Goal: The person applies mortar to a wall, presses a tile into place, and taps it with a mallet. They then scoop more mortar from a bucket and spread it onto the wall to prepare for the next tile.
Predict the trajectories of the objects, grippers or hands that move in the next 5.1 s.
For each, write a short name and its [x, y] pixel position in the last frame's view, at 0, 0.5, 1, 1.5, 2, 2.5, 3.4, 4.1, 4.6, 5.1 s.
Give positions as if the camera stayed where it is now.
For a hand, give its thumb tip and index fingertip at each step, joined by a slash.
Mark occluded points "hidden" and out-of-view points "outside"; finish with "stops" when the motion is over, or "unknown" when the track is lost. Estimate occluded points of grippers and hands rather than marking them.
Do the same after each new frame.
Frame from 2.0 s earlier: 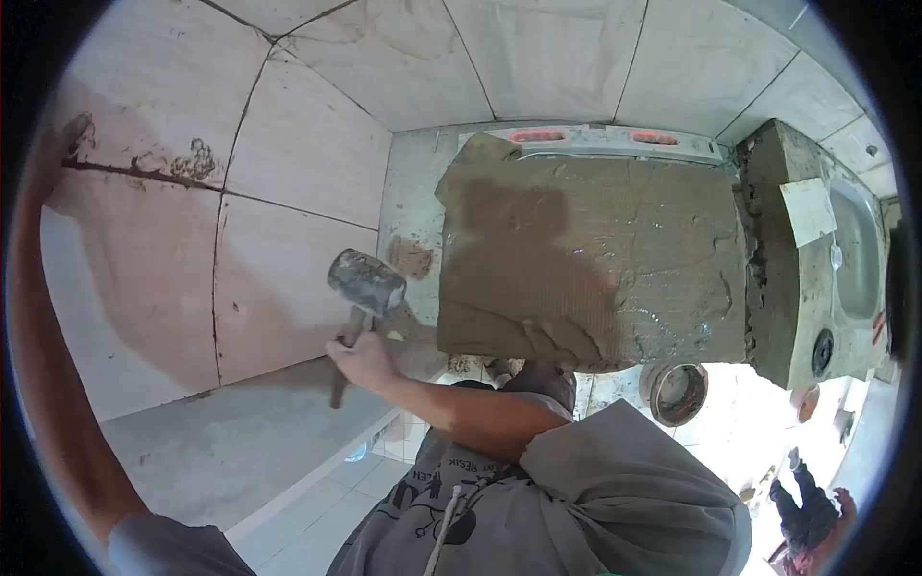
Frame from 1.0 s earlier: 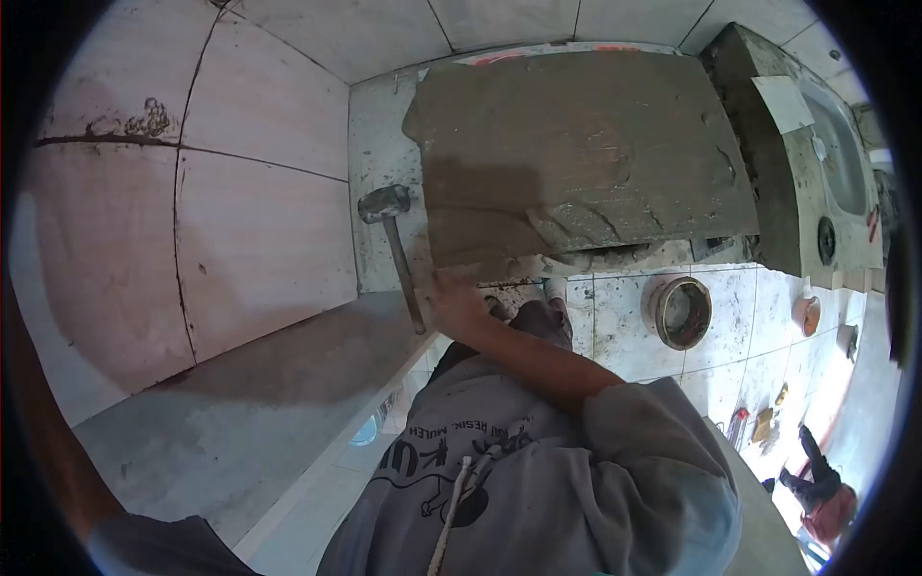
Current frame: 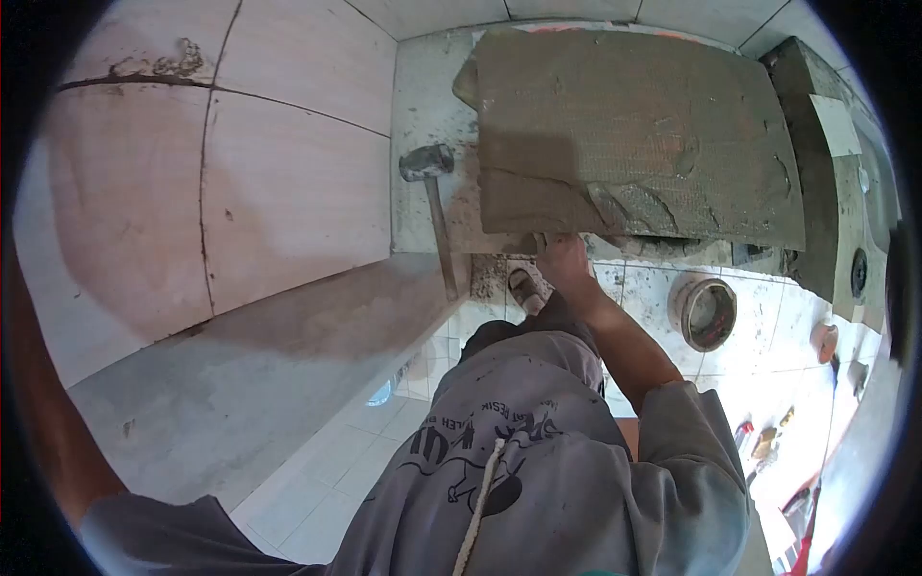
small dark block: [542, 243] [537, 243] [531, 224] [535, 245] [785, 292] hidden [687, 46] outside outside [253, 26]
right hand: [542, 250]/[542, 237] [531, 255]/[534, 248] [514, 234]/[519, 225] [537, 264]/[539, 249] [773, 302]/[777, 298] unknown

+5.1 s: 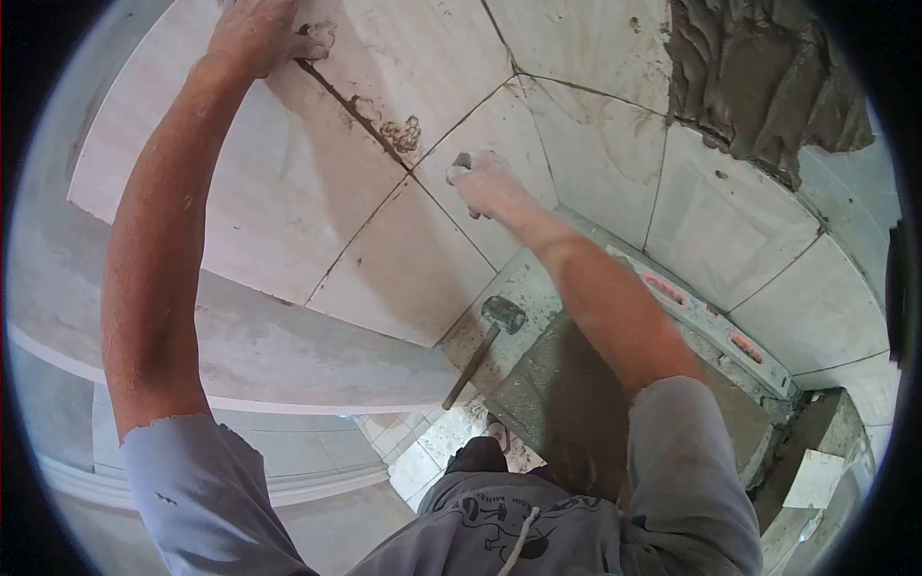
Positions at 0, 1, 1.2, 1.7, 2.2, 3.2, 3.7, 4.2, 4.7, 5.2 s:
small dark block: [462, 164] [439, 151] [435, 154] [438, 170] [440, 177] [444, 176] [463, 183] [437, 186] [428, 177] [453, 186]
left hand: [311, 56]/outside [309, 56]/outside [316, 37]/outside [321, 154]/[306, 95] [397, 393]/[397, 371] [399, 312]/[404, 285] [339, 174]/[331, 133] [338, 78]/[319, 10] [337, 69]/outside unknown
right hand: [455, 175]/[457, 188] [431, 162]/[435, 176] [432, 164]/[431, 175] [424, 160]/[424, 173] [424, 160]/[425, 173] [424, 159]/[427, 172] [453, 150]/[452, 169] [421, 175]/[418, 182] [420, 165]/[416, 180] [435, 181]/[435, 194]

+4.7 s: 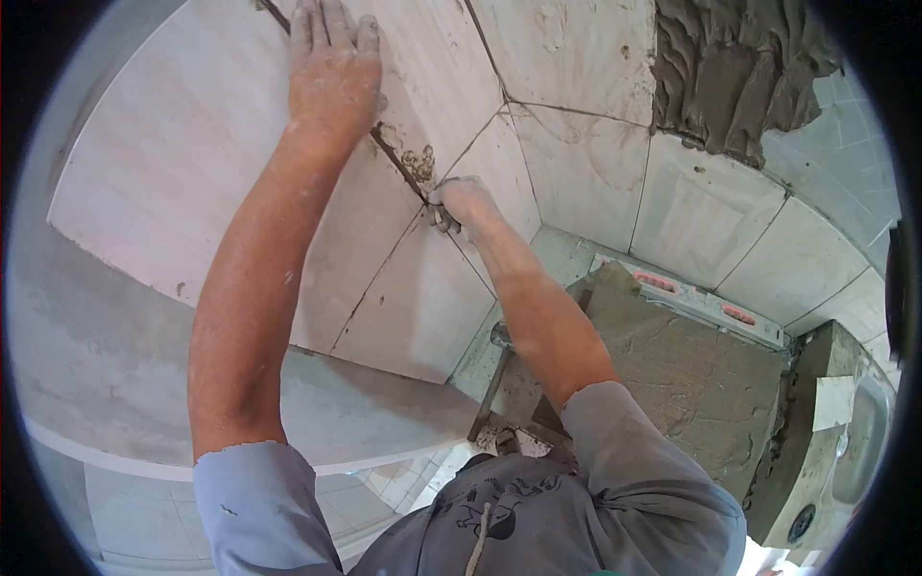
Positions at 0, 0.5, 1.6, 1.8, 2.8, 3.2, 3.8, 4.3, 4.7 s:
rubber mallet: [501, 363] [501, 363] [501, 363] [501, 363] [501, 363] [501, 363] [504, 356] [499, 261] [460, 215]
small dark block: [445, 206] [471, 212] [452, 195] [448, 196] [458, 174] [490, 196] [485, 235] [479, 278] hidden
right hand: [435, 195]/[433, 210] [454, 209]/[454, 222] [442, 200]/[436, 216] [441, 197]/[436, 206] [445, 181]/[448, 186] [472, 192]/[467, 208] [487, 376]/[508, 366] [463, 270]/[466, 273] [448, 220]/[439, 236]

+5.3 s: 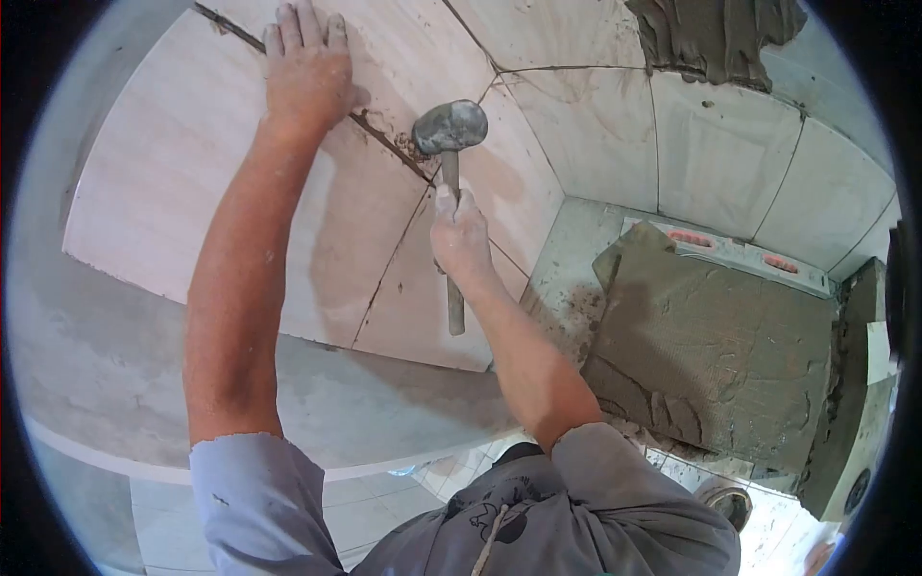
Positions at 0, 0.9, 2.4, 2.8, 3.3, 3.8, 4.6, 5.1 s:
rubber mallet: [449, 166] [471, 176] [477, 156] [468, 146] [478, 140] [476, 137] [479, 128] [536, 106]
right hand: [441, 188]/[450, 203] [449, 200]/[450, 213] [456, 182]/[454, 193] [440, 175]/[442, 188] [455, 167]/[451, 180] [452, 154]/[449, 159] [457, 159]/[450, 175] [507, 144]/[495, 165]

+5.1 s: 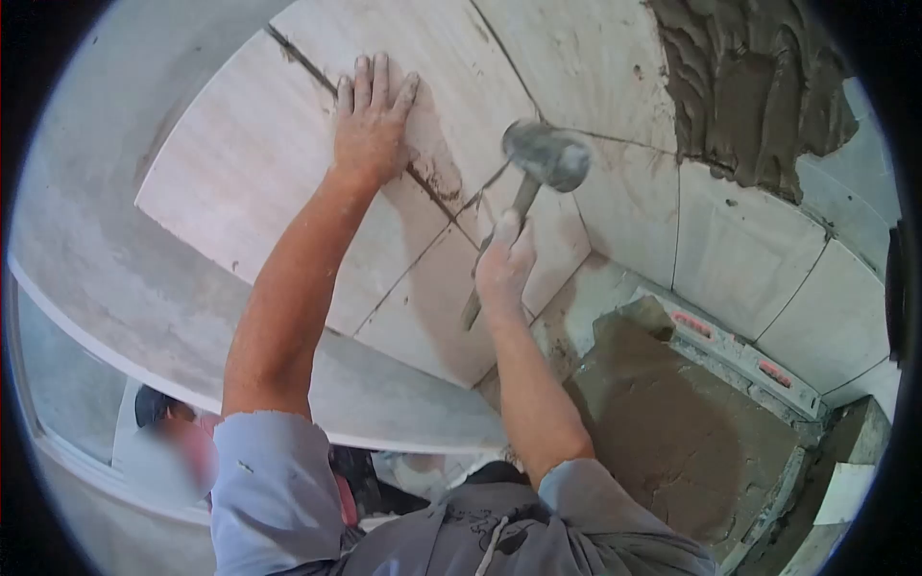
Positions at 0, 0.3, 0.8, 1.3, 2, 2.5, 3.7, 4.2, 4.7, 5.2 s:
rubber mallet: [529, 192] [484, 199] [542, 259] [526, 340] [549, 360] [535, 361] stops
small dark block: hidden hidden hidden hidden hidden hidden [468, 359] [708, 261] [760, 177] outside
left hand: [404, 147]/[419, 72] [402, 143]/[418, 75] [396, 145]/[416, 75] [409, 126]/[407, 81] [442, 354]/[454, 317] [452, 408]/[461, 390] [468, 417]/[481, 403] [501, 381]/[507, 358] [459, 70]/[436, 42] outside
right hand: [509, 212]/[499, 225] [479, 219]/[482, 231] [512, 272]/[523, 286] [484, 358]/[514, 353] [494, 387]/[516, 374] [471, 377]/[488, 363] [452, 367]/[472, 344] [682, 269]/[699, 229] [738, 177]/[752, 141] outside

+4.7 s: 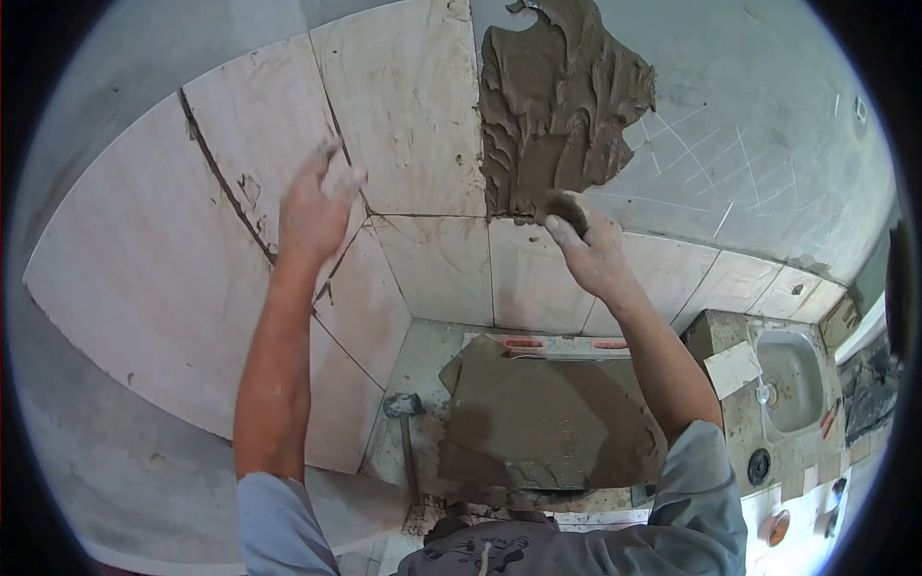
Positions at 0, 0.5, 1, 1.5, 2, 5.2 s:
small dark block: [566, 215] [516, 66] [469, 13] hidden hidden hidden
left hand: [360, 170]/[331, 142] [394, 86]/[364, 64] [377, 132]/[353, 98] [374, 141]/[354, 103] [374, 140]/[356, 105] unknown
right hand: [553, 219]/[558, 196] [495, 71]/[508, 60] [442, 25]/[472, 8] [440, 21]/[458, 22] [499, 43]/[523, 6] unknown

